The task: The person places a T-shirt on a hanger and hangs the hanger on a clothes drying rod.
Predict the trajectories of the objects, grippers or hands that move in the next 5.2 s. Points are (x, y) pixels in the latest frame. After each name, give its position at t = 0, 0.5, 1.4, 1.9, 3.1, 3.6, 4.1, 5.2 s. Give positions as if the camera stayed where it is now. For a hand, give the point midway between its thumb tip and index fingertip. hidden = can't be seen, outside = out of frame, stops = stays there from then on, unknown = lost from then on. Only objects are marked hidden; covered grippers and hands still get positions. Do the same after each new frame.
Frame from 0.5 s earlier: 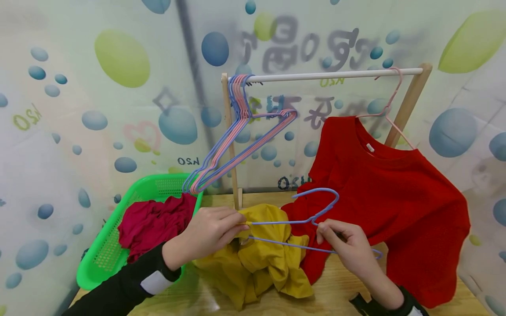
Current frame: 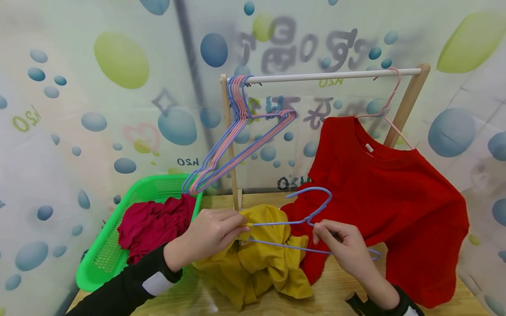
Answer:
blue clothes hanger: (305, 222) (301, 223) (294, 221) (290, 219) (284, 220) (282, 221) (267, 201) (235, 177)
left hand: (253, 230) (254, 231) (262, 230) (265, 228) (273, 228) (275, 228) (264, 210) (237, 192)
right hand: (323, 234) (318, 234) (312, 232) (308, 231) (301, 232) (298, 232) (288, 256) (292, 228)

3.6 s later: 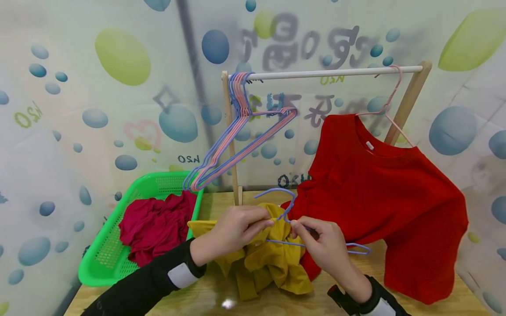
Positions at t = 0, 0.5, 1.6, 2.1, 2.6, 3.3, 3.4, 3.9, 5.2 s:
yellow T-shirt: (257, 254) (256, 248) (250, 244) (263, 235) (271, 234) (274, 239) (274, 240) (275, 245) (272, 250)
blue clothes hanger: (283, 218) (268, 198) (237, 174) (224, 171) (223, 184) (229, 195) (230, 196) (238, 209) (249, 206)
left hand: (276, 225) (265, 206) (238, 189) (228, 185) (225, 197) (230, 208) (232, 210) (240, 219) (251, 214)
right hand: (299, 229) (289, 252) (293, 225) (330, 203) (351, 199) (354, 205) (354, 207) (351, 207) (337, 214)

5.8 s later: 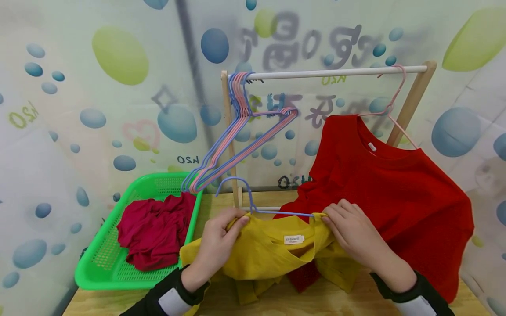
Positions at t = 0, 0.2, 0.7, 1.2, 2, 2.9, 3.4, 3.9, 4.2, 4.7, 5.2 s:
blue clothes hanger: (254, 210) (253, 210) (256, 210) (258, 210) (263, 211) (265, 212) (267, 212) (269, 213) (273, 215) (285, 211) (289, 207)
left hand: (255, 219) (255, 220) (259, 219) (260, 217) (264, 219) (266, 220) (267, 221) (270, 222) (272, 223) (265, 214) (222, 255)
right hand: (329, 221) (327, 222) (324, 222) (321, 221) (312, 222) (301, 220) (295, 219) (291, 222) (295, 223) (305, 219) (309, 216)

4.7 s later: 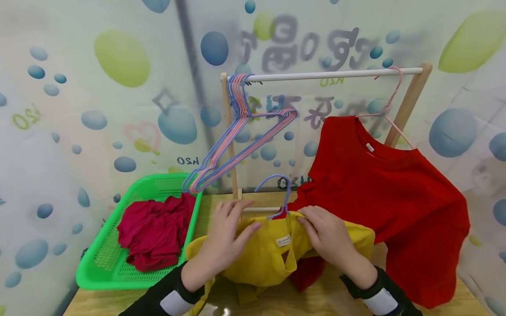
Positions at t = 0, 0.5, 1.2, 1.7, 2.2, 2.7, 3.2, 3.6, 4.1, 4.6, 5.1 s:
yellow T-shirt: (271, 257) (268, 255) (269, 252) (271, 255) (272, 257) (274, 258) (274, 255) (276, 251) (288, 251) stops
blue clothes hanger: (284, 211) (287, 206) (300, 204) (303, 201) (295, 203) (287, 202) (273, 196) (264, 191) (267, 193) (271, 195) (283, 202)
left hand: (264, 214) (221, 254) (205, 224) (229, 213) (241, 223) (235, 223) (225, 221) (218, 220) (220, 222) (224, 222) (232, 223)
right hand: (304, 219) (307, 216) (316, 214) (318, 212) (311, 213) (320, 220) (338, 225) (362, 228) (399, 219) (389, 240) (355, 234)

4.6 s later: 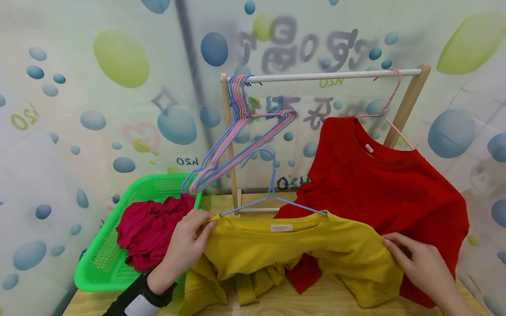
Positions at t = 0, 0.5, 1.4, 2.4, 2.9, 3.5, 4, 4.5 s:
blue clothes hanger: (271, 196) (283, 203) (296, 202) (312, 191) (290, 198) (274, 196) (272, 195) (287, 204)
left hand: (223, 223) (232, 224) (227, 220) (215, 227) (243, 217) (232, 219) (231, 220) unknown
right hand: (389, 240) (355, 234) (362, 233) (374, 228) (356, 226) (374, 221) (389, 231) (353, 237)

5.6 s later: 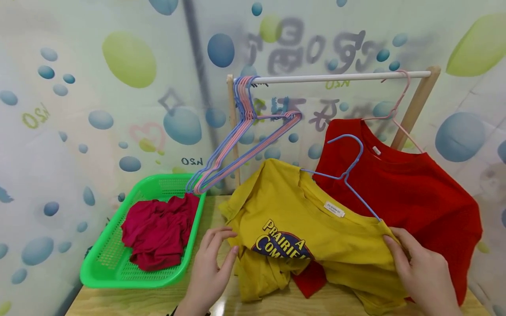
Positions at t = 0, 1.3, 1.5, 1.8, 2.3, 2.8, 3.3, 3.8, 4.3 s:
yellow T-shirt: (312, 235) (340, 199) (340, 195) (336, 194) (336, 199) (339, 204) (344, 205) (357, 206) (357, 206)
blue clothes hanger: (345, 177) (399, 122) (394, 113) (375, 107) (369, 111) (364, 118) stops
left hand: (244, 241) (247, 247) (247, 247) (246, 247) (246, 245) (245, 243) (241, 242) (230, 236) (232, 237)
right hand: (392, 237) (426, 186) (422, 172) (410, 160) (406, 158) (403, 162) (401, 158) (316, 150) (249, 150)

